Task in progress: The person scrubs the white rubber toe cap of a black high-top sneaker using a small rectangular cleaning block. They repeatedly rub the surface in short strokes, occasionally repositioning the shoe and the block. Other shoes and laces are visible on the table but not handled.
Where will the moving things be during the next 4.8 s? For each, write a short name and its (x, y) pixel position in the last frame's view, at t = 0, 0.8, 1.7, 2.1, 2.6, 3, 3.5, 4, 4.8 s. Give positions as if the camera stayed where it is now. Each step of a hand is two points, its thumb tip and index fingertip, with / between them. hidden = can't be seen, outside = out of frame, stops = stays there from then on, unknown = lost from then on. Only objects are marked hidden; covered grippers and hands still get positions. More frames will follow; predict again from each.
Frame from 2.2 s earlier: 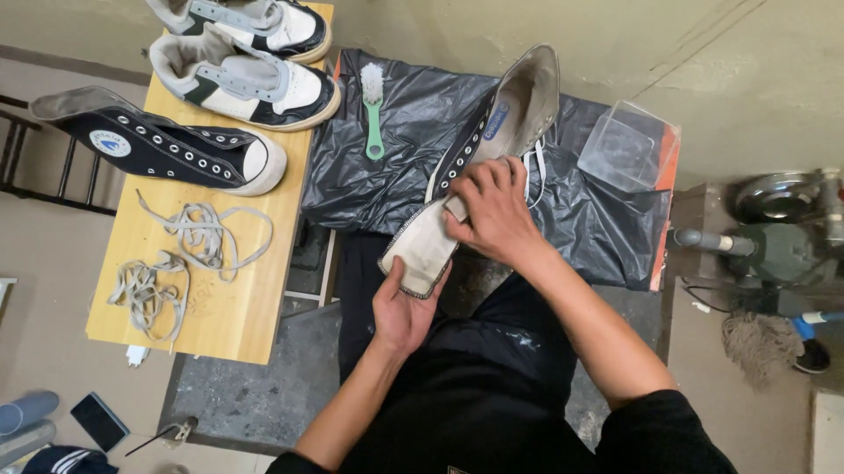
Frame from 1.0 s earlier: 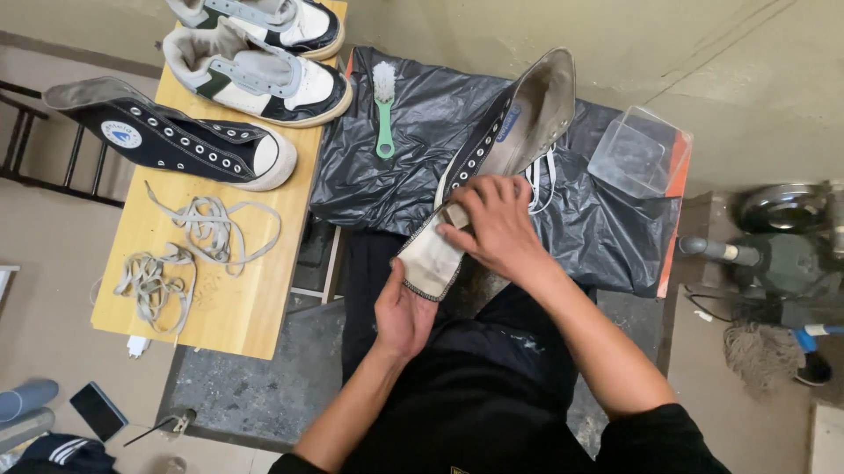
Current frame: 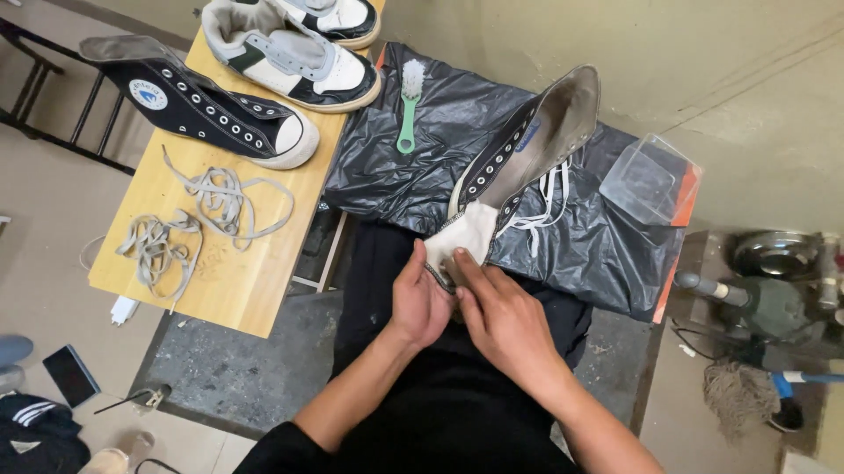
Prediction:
small rectangular scrubbing brush: (460, 279) (468, 294) (491, 257) (465, 259) (481, 218) (456, 275) (465, 231) (495, 226) (497, 215)
left hand: (417, 230)/(459, 223) (419, 222)/(463, 218) (421, 226)/(455, 206) (421, 226)/(459, 210) (428, 225)/(463, 208) (427, 230)/(467, 219) (427, 224)/(464, 209) stops
right hand: (459, 293)/(452, 254) (475, 290)/(461, 260) (501, 247)/(495, 214) (469, 256)/(472, 224) (486, 215)/(487, 184) (463, 276)/(456, 243) (469, 232)/(465, 198) (490, 229)/(500, 188) (492, 225)/(496, 188)

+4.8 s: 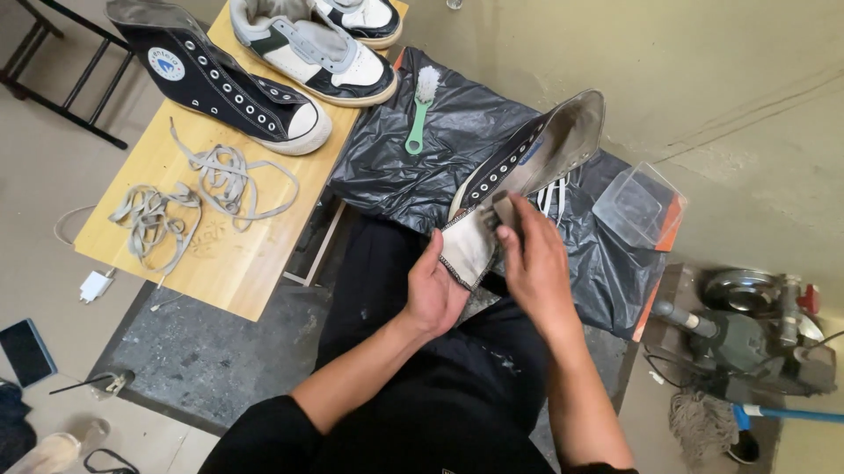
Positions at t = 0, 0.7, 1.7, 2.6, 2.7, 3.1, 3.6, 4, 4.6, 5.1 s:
small rectangular scrubbing brush: (504, 222) (494, 240) (481, 220) (472, 236) (470, 255) (511, 216) (468, 272) (516, 211) (477, 278) (485, 234)
left hand: (434, 219)/(474, 210) (436, 214)/(477, 206) (432, 221)/(475, 210) (414, 231)/(457, 212) (413, 234)/(454, 216) (412, 233)/(460, 219) (418, 235)/(462, 223) (435, 245)/(464, 234) (435, 244)/(468, 231) (441, 250)/(467, 232)
right hand: (498, 231)/(505, 196) (495, 243)/(502, 209) (473, 220)/(488, 186) (465, 242)/(477, 210) (460, 258)/(472, 226) (503, 218)/(521, 185) (463, 274)/(473, 242) (510, 213)/(525, 184) (470, 287)/(479, 252) (480, 239)/(489, 208)

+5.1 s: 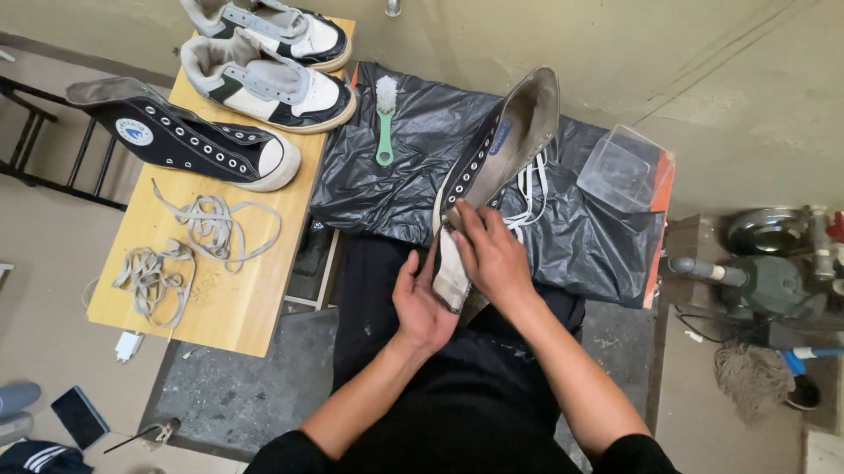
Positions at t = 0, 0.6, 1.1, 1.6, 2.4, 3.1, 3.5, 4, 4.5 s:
small rectangular scrubbing brush: (459, 229) (496, 219) (468, 277) (477, 237) (476, 235) (480, 220) (471, 296) (463, 257) (493, 213)
left hand: (416, 253)/(442, 230) (403, 245)/(448, 225) (409, 244)/(447, 224) (403, 242)/(449, 222) (406, 238)/(453, 220) (406, 237)/(455, 219) (405, 236)/(452, 219) (410, 241)/(450, 224) (405, 230)/(457, 214)
right hand: (455, 235)/(457, 203) (489, 223)/(500, 190) (463, 288)/(467, 252) (471, 241)/(478, 207) (472, 243)/(477, 209) (475, 231)/(480, 198) (460, 312)/(458, 275) (461, 267)/(462, 235) (486, 221)/(492, 186)

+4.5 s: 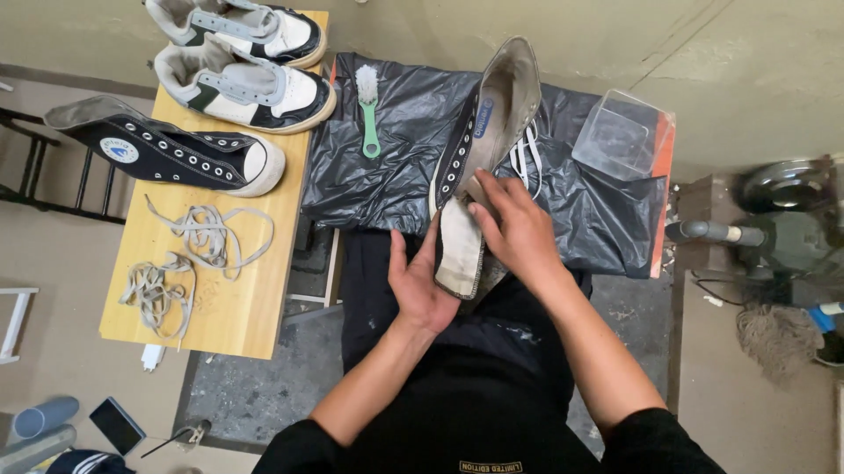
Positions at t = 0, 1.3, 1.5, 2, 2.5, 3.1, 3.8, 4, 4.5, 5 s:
small rectangular scrubbing brush: (480, 199) (449, 275) (478, 227) (452, 262) (465, 209) (482, 196) (492, 220) (470, 202) (466, 280) (472, 231)
right hand: (474, 207)/(477, 171) (445, 290)/(441, 253) (469, 242)/(475, 205) (447, 271)/(451, 233) (460, 217)/(466, 182) (474, 205)/(481, 169) (482, 228)/(485, 189) (463, 212)/(465, 178) (459, 298)/(455, 257) (467, 241)/(469, 206)

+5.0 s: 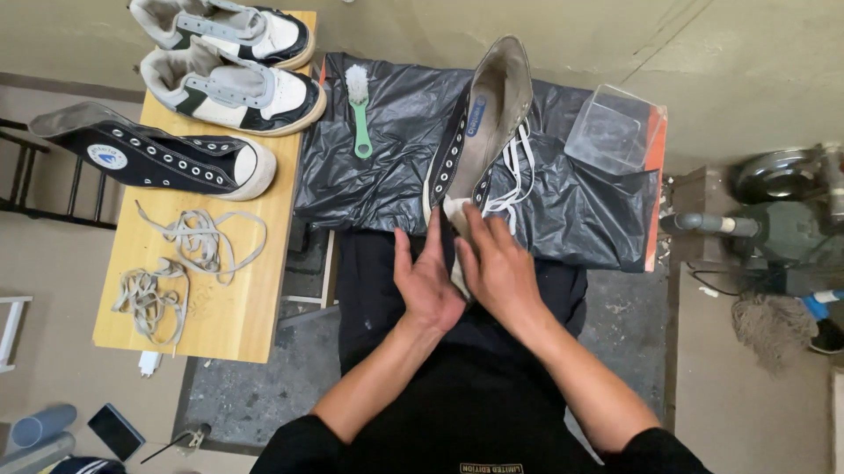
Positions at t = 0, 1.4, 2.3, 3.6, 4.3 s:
small rectangular scrubbing brush: (466, 232) (467, 190) (450, 211) (467, 199) (469, 203)
right hand: (460, 242)/(462, 207) (464, 201)/(464, 167) (450, 224)/(450, 189) (461, 210)/(466, 172) (464, 212)/(470, 173)

